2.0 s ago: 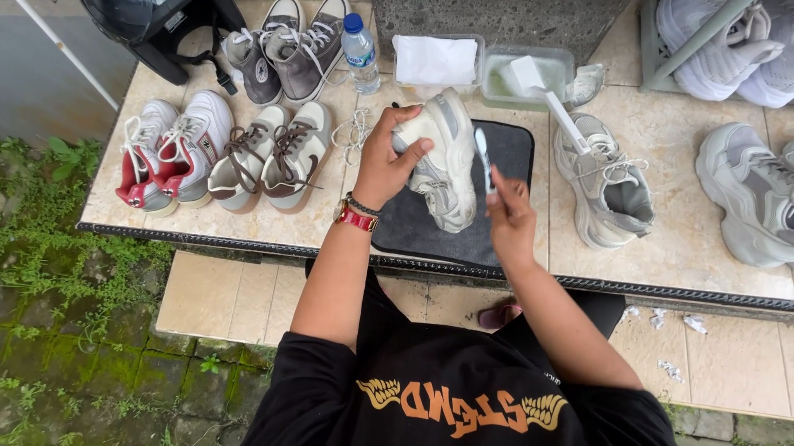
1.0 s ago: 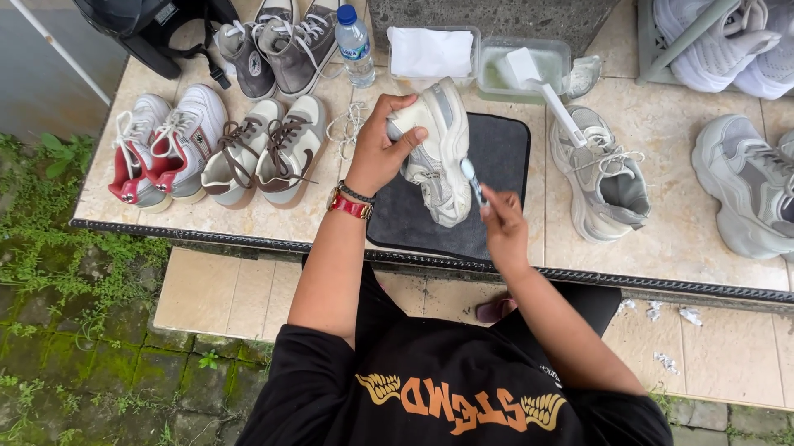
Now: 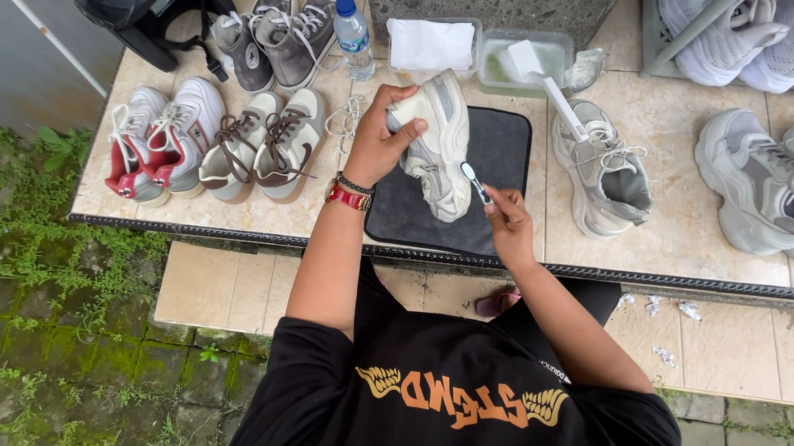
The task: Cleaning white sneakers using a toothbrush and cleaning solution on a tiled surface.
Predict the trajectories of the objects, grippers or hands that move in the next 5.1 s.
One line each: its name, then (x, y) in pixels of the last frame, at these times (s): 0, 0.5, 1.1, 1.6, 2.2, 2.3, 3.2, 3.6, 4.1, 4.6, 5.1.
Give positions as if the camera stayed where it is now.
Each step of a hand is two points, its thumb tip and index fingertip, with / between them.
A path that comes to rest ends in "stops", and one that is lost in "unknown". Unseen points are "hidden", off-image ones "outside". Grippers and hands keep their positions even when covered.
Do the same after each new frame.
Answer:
white and gray unlaced sneaker: (437, 145) (431, 144) (441, 144) (445, 143) (430, 137) (433, 139) (429, 138) (429, 138) (430, 136) (429, 138) (423, 135)
blue and white toothbrush: (479, 190) (479, 197) (476, 180) (480, 177) (476, 203) (477, 194) (476, 190) (475, 197) (475, 186) (469, 178) (523, 172)
left hand: (425, 121)/(411, 92) (414, 116)/(404, 91) (427, 120)/(416, 93) (432, 116)/(417, 90) (414, 107)/(395, 87) (420, 108)/(403, 85) (411, 111)/(392, 90) (411, 109)/(392, 90) (414, 111)/(393, 91) (409, 111)/(390, 93) (417, 107)/(384, 79)
right hand: (487, 204)/(484, 185) (489, 213)/(484, 191) (487, 204)/(486, 185) (486, 204)/(485, 183) (484, 223)/(483, 201) (485, 217)/(484, 193) (485, 212)/(483, 191) (483, 217)/(481, 195) (483, 211)/(482, 190) (479, 206)/(478, 184) (518, 189)/(521, 180)

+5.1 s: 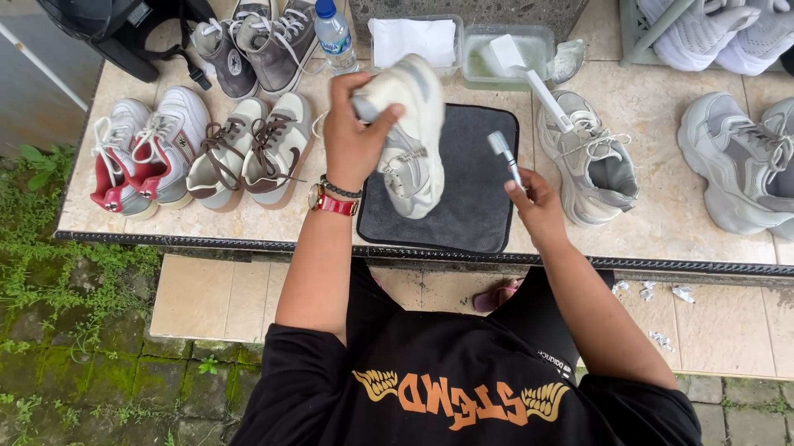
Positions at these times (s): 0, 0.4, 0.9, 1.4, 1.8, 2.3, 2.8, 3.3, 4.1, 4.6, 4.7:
white and gray unlaced sneaker: (411, 134) (410, 167) (414, 167) (414, 169) (415, 170) (419, 172) (424, 173) (421, 175) (422, 172) stops
blue and white toothbrush: (512, 166) (511, 124) (479, 129) (426, 126) (436, 127) (481, 102) (465, 136) (447, 141) (510, 116) (518, 123) (518, 123)
dark gray cloth with yellow underside: (440, 178) (440, 178) (432, 180) (428, 186) (429, 186) (430, 183) (429, 188) (424, 192) (433, 182) (432, 188) (430, 191)
left hand: (403, 106)/(368, 79) (461, 177)/(482, 161) (470, 206)/(490, 173) (470, 203)/(447, 156) (469, 202)/(441, 164) (470, 209)/(443, 172) (468, 215)/(446, 177) (466, 214)/(443, 177) (465, 214)/(442, 177) (456, 164)/(439, 158) (448, 163)/(435, 158)
right hand: (509, 183)/(511, 173) (507, 149)/(515, 134) (469, 141)/(469, 141) (433, 145)/(435, 150) (440, 153)/(438, 153) (470, 141)/(467, 132) (463, 169)/(464, 164) (452, 164)/(453, 160) (511, 127)/(513, 116) (472, 152)/(471, 129) (448, 151)/(441, 133)

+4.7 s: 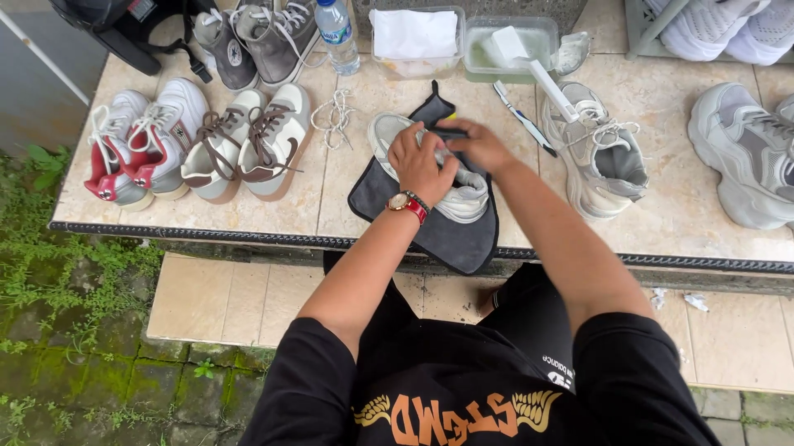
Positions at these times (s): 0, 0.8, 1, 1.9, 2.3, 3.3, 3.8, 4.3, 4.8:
left hand: (450, 157)/(437, 151) (438, 166)/(436, 164) (440, 166)/(438, 165) (440, 167)/(440, 168) (433, 169)/(437, 172) (416, 180)/(423, 184) stops
right hand: (449, 145)/(443, 127) (453, 163)/(452, 149) (488, 191)/(479, 179) (466, 172)/(463, 169) (467, 173)/(463, 170) (474, 194)/(472, 195) (454, 170)/(453, 168) (453, 161)/(453, 154) (462, 167)/(457, 160)

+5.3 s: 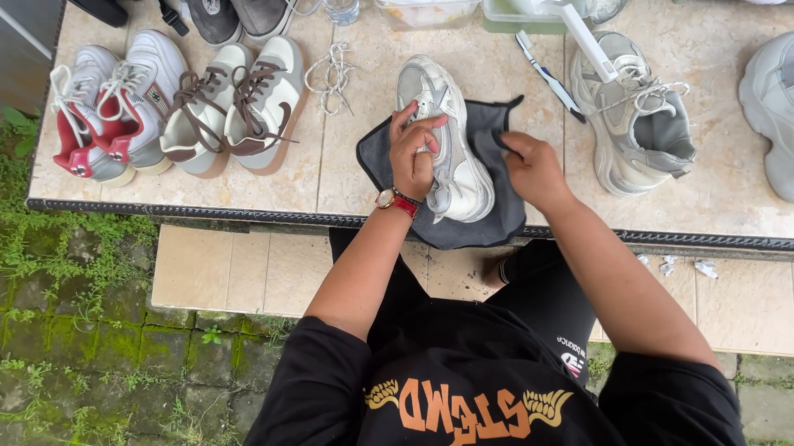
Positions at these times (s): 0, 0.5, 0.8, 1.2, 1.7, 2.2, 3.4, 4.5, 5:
white and gray unlaced sneaker: (447, 140) (448, 138) (441, 145) (442, 144) (434, 142) stops
left hand: (424, 150)/(431, 156) (436, 146)/(440, 151) (442, 147)/(440, 144) (426, 141)/(444, 141) (408, 141)/(428, 145) stops
right hand: (504, 151)/(491, 139) (495, 175)/(486, 162) (478, 177)/(472, 154) (512, 174)/(488, 167) (477, 162)/(455, 153) (494, 165)/(480, 154) (479, 171)/(475, 162) (470, 167)/(469, 158) (484, 167)/(480, 161)

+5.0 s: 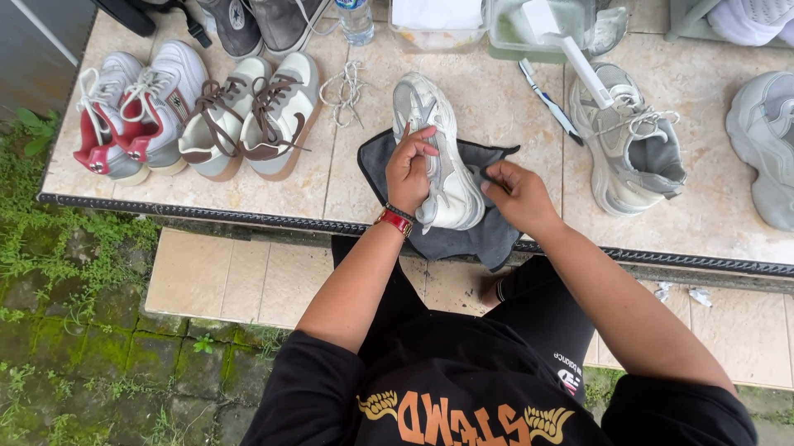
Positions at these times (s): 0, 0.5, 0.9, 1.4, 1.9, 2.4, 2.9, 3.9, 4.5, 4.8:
right hand: (487, 183)/(484, 177) (482, 201)/(480, 196) (470, 176)/(472, 170) (471, 167)/(467, 161) (483, 192)/(478, 181) (475, 169)/(471, 160) (466, 170)/(466, 164) (468, 157)/(455, 151) (493, 195)/(485, 186) (498, 202)/(488, 196)

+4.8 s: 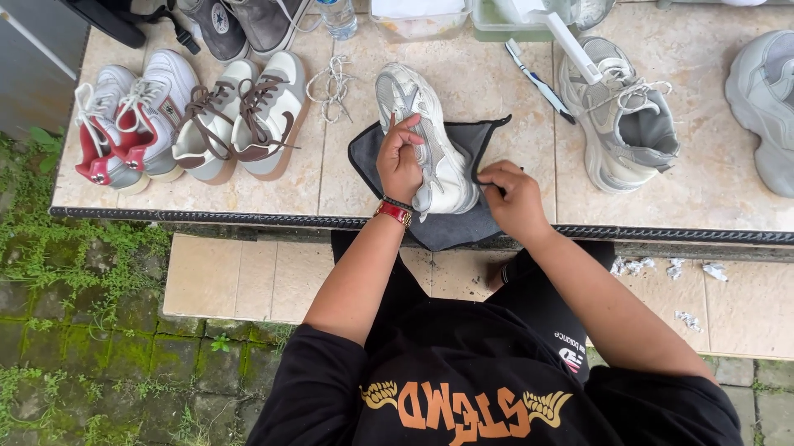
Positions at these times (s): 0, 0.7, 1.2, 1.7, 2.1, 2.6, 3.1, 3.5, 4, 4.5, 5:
white and gray unlaced sneaker: (428, 140) (426, 140) (425, 140) (426, 138) (428, 138) (430, 140) (438, 130) (431, 124) (422, 139) (422, 138) (472, 77)
dark gray cloth with yellow underside: (437, 178) (432, 180) (430, 181) (434, 183) (441, 186) (447, 188) (453, 177) (461, 182) (474, 164) stops
left hand: (404, 141)/(421, 147) (405, 141)/(421, 148) (404, 141)/(420, 148) (404, 141)/(422, 145) (405, 141)/(422, 146) (405, 139)/(423, 141) (490, 200)/(488, 129) (504, 148)/(488, 116) (499, 127)/(475, 109) (476, 113)/(468, 99) (454, 59)/(443, 32)
right hand: (489, 185)/(478, 180) (480, 190)/(479, 177) (477, 172)/(476, 167) (470, 161)/(470, 158) (480, 200)/(479, 198) (498, 184)/(499, 182) (506, 165)/(507, 151) (514, 159)/(510, 158) (529, 148)/(523, 132) (538, 107)/(534, 81) (551, 109)/(553, 77)

